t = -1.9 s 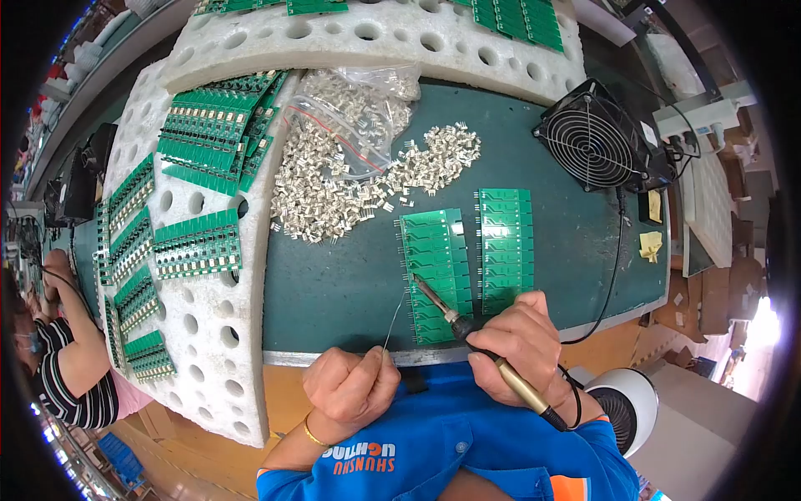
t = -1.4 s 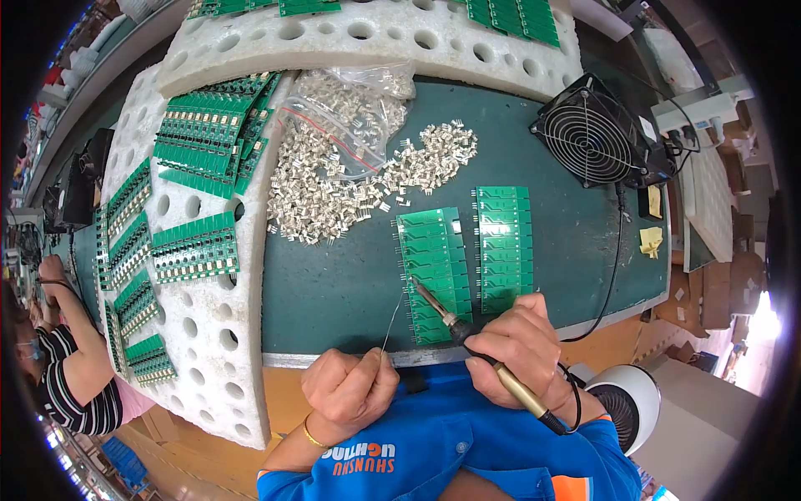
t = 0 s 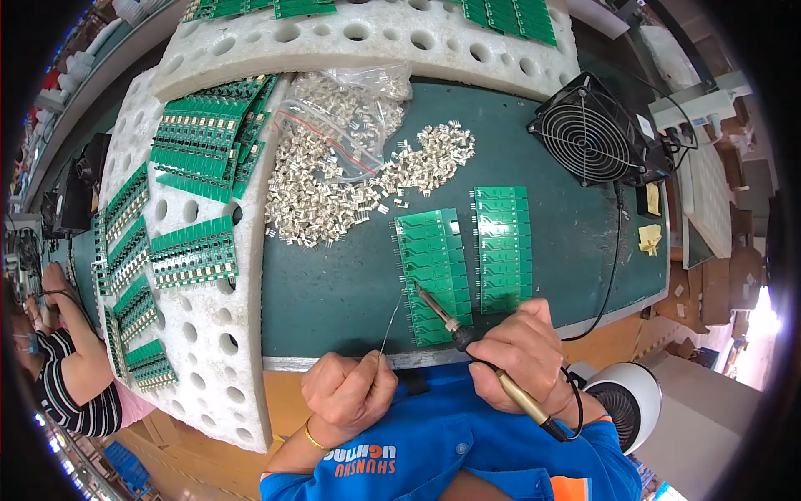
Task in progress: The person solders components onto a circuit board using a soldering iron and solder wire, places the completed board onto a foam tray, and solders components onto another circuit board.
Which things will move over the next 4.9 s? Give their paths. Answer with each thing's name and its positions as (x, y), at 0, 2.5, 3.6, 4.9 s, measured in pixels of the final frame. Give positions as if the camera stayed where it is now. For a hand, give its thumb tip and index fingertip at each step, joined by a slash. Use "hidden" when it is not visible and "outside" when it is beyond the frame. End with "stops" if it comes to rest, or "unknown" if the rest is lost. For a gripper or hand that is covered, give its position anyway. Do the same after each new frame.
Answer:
soldering iron with gold and black handle: (489, 361) (490, 363) (487, 373) (497, 378)
right hand: (469, 362)/(475, 349) (469, 362)/(475, 351) (462, 380)/(475, 360) (473, 385)/(485, 364)

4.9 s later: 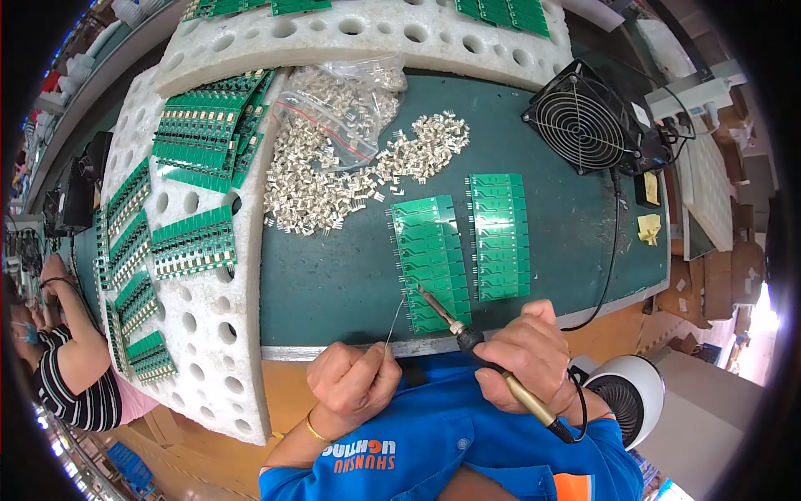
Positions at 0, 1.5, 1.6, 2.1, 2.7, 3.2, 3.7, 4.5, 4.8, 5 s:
soldering iron with gold and black handle: (494, 363) (487, 362) (487, 362) (485, 367) (484, 374) (486, 372) (484, 373) (499, 347) (503, 334) (508, 319)
right hand: (470, 372)/(482, 349) (469, 362)/(472, 349) (467, 361)/(473, 348) (465, 370)/(470, 355) (458, 381)/(467, 360) (463, 377)/(471, 359) (459, 378)/(469, 360) (479, 353)/(488, 337) (485, 342)/(489, 323) (491, 336)/(492, 315)

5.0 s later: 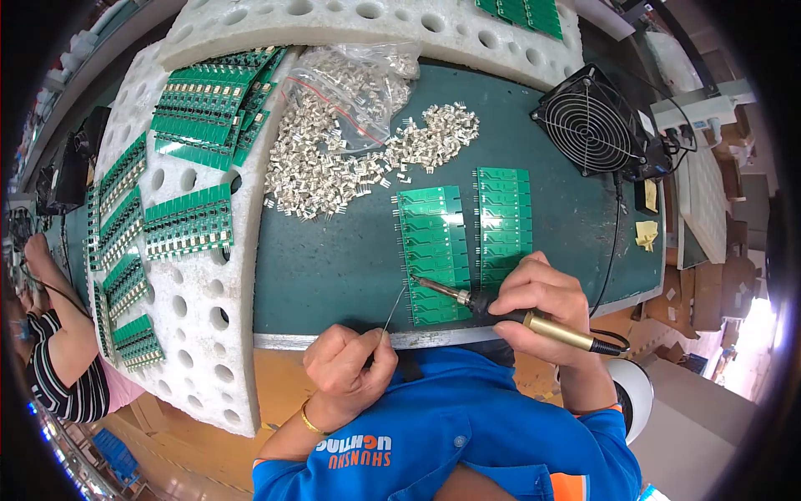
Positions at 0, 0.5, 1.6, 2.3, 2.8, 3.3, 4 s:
soldering iron with gold and black handle: (513, 313) (528, 334) (496, 365) (491, 369) (490, 369) (490, 372) (485, 380)
thin silver solder wire: (393, 308) (395, 313) (401, 318) stops
left hand: (382, 335)/(379, 334) (383, 339)/(380, 340) (390, 341)/(391, 339) stops
right hand: (495, 329)/(498, 309) (513, 346)/(521, 328) (471, 372)/(484, 353) (468, 375)/(479, 357) (468, 375)/(479, 357) (465, 380)/(480, 360) (458, 395)/(474, 367)

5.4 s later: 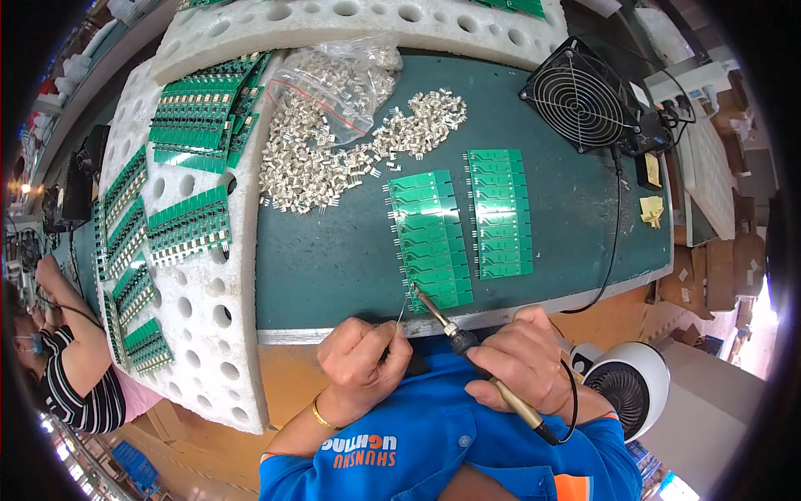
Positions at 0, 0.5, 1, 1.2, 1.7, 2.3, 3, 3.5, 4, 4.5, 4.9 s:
soldering iron with gold and black handle: (486, 368) (489, 367) (483, 368) (481, 372) (489, 367) (489, 365) (518, 347) (513, 342) (507, 358) (501, 359) (498, 360)
right hand: (458, 388)/(472, 352) (460, 387)/(475, 351) (455, 385)/(471, 352) (454, 382)/(467, 356) (467, 373)/(476, 352) (467, 371)/(477, 346) (507, 356)/(511, 336) (491, 351)/(501, 333) (482, 365)/(496, 346) (479, 363)/(489, 347) (476, 363)/(486, 349)

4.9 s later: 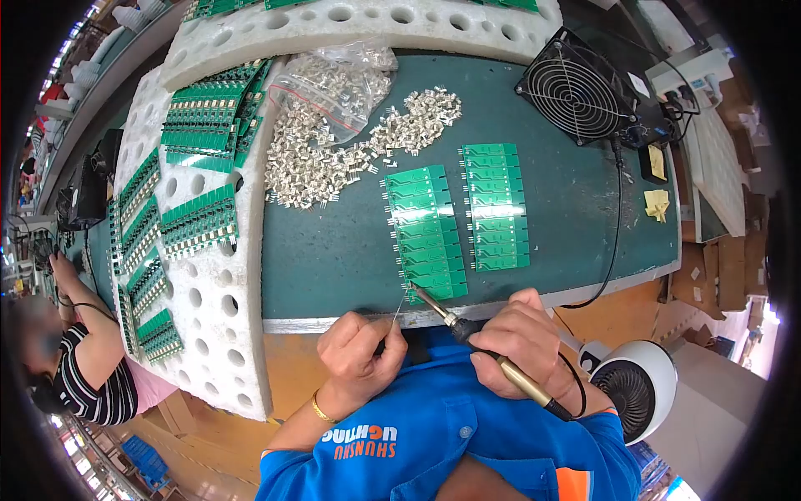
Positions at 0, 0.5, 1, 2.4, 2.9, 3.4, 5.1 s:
right hand: (468, 353)/(477, 339) (470, 353)/(477, 339) (471, 352)/(478, 339) (467, 358)/(472, 343) (460, 371)/(470, 348) (457, 377)/(469, 351) (469, 369)/(475, 353)

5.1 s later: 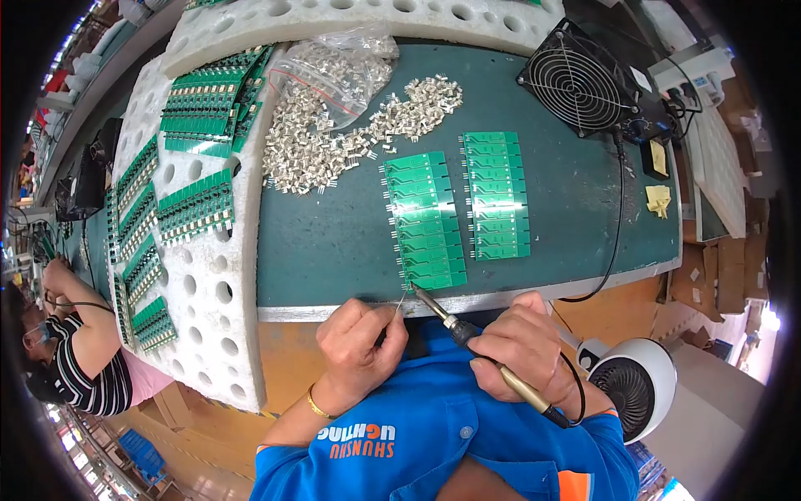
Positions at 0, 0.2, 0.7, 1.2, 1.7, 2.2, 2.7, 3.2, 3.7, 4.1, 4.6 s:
soldering iron with gold and black handle: (488, 356) (487, 356) (487, 356) (484, 361) (479, 369) (481, 369) (484, 360) (483, 368) stops
right hand: (468, 360)/(475, 343) (468, 361)/(474, 344) (467, 360)/(473, 345) (463, 368)/(471, 351) (458, 376)/(467, 356) (465, 368)/(468, 354) (465, 363)/(471, 349) (465, 368)/(471, 356) (464, 369)/(469, 357) (466, 369)/(469, 360) (470, 369)/(474, 361)

